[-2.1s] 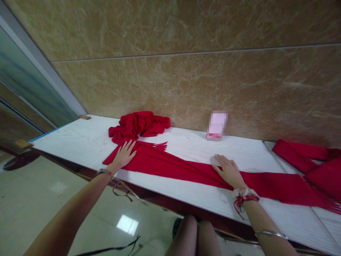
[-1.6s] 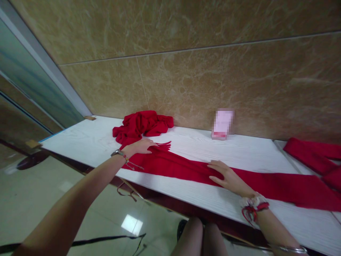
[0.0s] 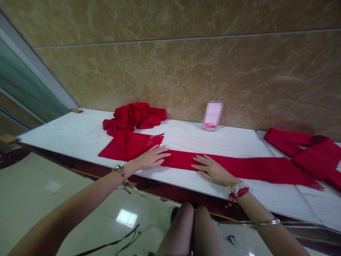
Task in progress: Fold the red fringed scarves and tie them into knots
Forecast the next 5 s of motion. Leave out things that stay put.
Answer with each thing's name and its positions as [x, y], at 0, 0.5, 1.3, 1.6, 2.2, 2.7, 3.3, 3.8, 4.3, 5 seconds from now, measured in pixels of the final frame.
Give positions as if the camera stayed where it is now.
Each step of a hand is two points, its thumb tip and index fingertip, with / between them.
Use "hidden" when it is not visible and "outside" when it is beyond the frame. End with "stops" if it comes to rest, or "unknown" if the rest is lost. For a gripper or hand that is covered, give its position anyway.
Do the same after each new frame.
long red fringed scarf: [180, 160] [187, 160] [196, 161] [204, 164] [206, 164] stops
left hand: [164, 160]/[171, 156] [175, 166]/[184, 161] [185, 161]/[192, 157] [200, 165]/[207, 160] [198, 164]/[205, 160] [226, 178]/[236, 176] [227, 178]/[236, 177] [227, 179]/[238, 177] [226, 177]/[234, 175] [207, 174]/[216, 168]
right hand: [199, 171]/[190, 167] [198, 159]/[196, 148] [212, 164]/[214, 153] [216, 164]/[216, 154] [283, 169]/[278, 158] [249, 169]/[246, 157] [253, 165]/[254, 152] [274, 161]/[270, 150] [245, 170]/[238, 161] [234, 175]/[226, 171]

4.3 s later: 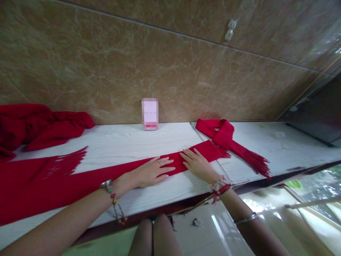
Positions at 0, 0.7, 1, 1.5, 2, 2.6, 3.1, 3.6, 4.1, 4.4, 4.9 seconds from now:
long red fringed scarf: [149, 169] [148, 169] [148, 169] [148, 170] [150, 169] [153, 168] [145, 170] [130, 174] [133, 174] [138, 171] [144, 171]
left hand: [168, 176]/[176, 170] [149, 182]/[159, 171] [150, 184]/[160, 176] [147, 183]/[158, 174] [143, 172]/[147, 159] [147, 170]/[149, 158] [134, 177]/[137, 162] [113, 180]/[118, 165] [111, 183]/[117, 166] [120, 177]/[124, 164] [151, 163]/[155, 158]
right hand: [184, 162]/[179, 155] [175, 172]/[169, 169] [172, 170]/[166, 168] [165, 168]/[162, 156] [170, 164]/[168, 153] [195, 151]/[193, 142] [161, 171]/[157, 158] [152, 169]/[149, 157] [161, 168]/[157, 156] [175, 161]/[173, 151] [172, 172]/[164, 168]

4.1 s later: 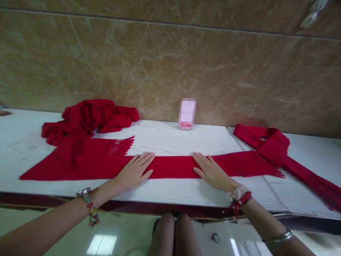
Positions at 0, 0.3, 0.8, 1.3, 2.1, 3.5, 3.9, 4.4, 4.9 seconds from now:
long red fringed scarf: [168, 167] [172, 166] [178, 167] [180, 167] [180, 167] [188, 156] [186, 169] stops
left hand: [151, 170]/[155, 157] [158, 167]/[160, 156] [184, 161]/[188, 157] [188, 162]/[188, 159] [190, 159]/[193, 159] [231, 134]/[234, 133] [256, 144]/[261, 143] [256, 177]/[251, 150] [227, 168]/[238, 158]
right hand: [195, 168]/[190, 156] [209, 165]/[207, 154] [207, 175]/[198, 169] [204, 169]/[197, 165] [202, 172]/[198, 172] [246, 154]/[231, 146] [278, 163]/[261, 157] [276, 164]/[261, 156] [269, 167]/[255, 159]

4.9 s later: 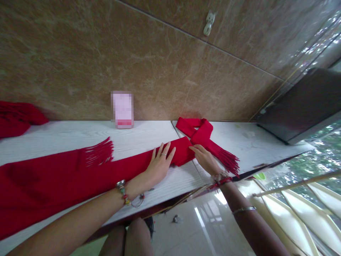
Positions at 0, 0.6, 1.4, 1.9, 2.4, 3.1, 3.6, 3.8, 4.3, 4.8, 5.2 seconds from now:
long red fringed scarf: [123, 173] [122, 174] [120, 174] [120, 175] [94, 163] [86, 173] [91, 174] [89, 174] [95, 172] [90, 175] [88, 176]
left hand: [165, 161]/[174, 149] [163, 166]/[177, 153] [180, 170]/[181, 156] [179, 170]/[178, 154] [143, 167]/[151, 154] [147, 172]/[153, 159] unknown
right hand: [195, 152]/[187, 148] [198, 154]/[187, 148] [184, 144]/[180, 136] [180, 147]/[176, 140] [155, 144]/[158, 137] [154, 145]/[153, 137] [161, 148]/[158, 143] [161, 149]/[158, 148] [139, 144]/[137, 136] [103, 167]/[101, 157] [109, 165]/[106, 155]

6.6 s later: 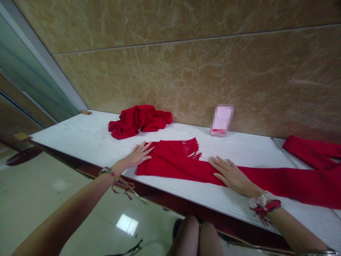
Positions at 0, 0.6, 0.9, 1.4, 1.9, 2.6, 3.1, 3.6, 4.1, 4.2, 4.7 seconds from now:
long red fringed scarf: [198, 171] [187, 167] [183, 166] [181, 167] [182, 166] [180, 167] [182, 167] stops
left hand: [151, 156]/[154, 148] [136, 149]/[139, 142] [129, 148]/[132, 142] [131, 151]/[136, 144] [131, 146]/[135, 139] [144, 146]/[153, 143] [145, 145]/[155, 144] [132, 159]/[142, 159] [130, 158]/[140, 153] [128, 156]/[139, 151] [125, 153]/[136, 149]

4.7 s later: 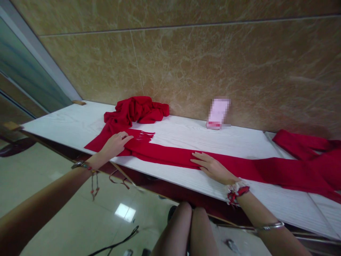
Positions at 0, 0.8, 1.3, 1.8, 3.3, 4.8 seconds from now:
long red fringed scarf: [180, 157] [182, 158] [181, 158] [185, 159] [195, 160] [206, 162]
left hand: [122, 144]/[134, 140] [122, 150]/[139, 151] [155, 154]/[162, 148] [170, 166]/[179, 158] [171, 160]/[178, 152] [208, 163]/[208, 150]
right hand: [200, 165]/[189, 161] [196, 167]/[189, 162] [196, 168]/[188, 163] [196, 170]/[189, 164] [239, 166]/[235, 156] [222, 166]/[219, 155]

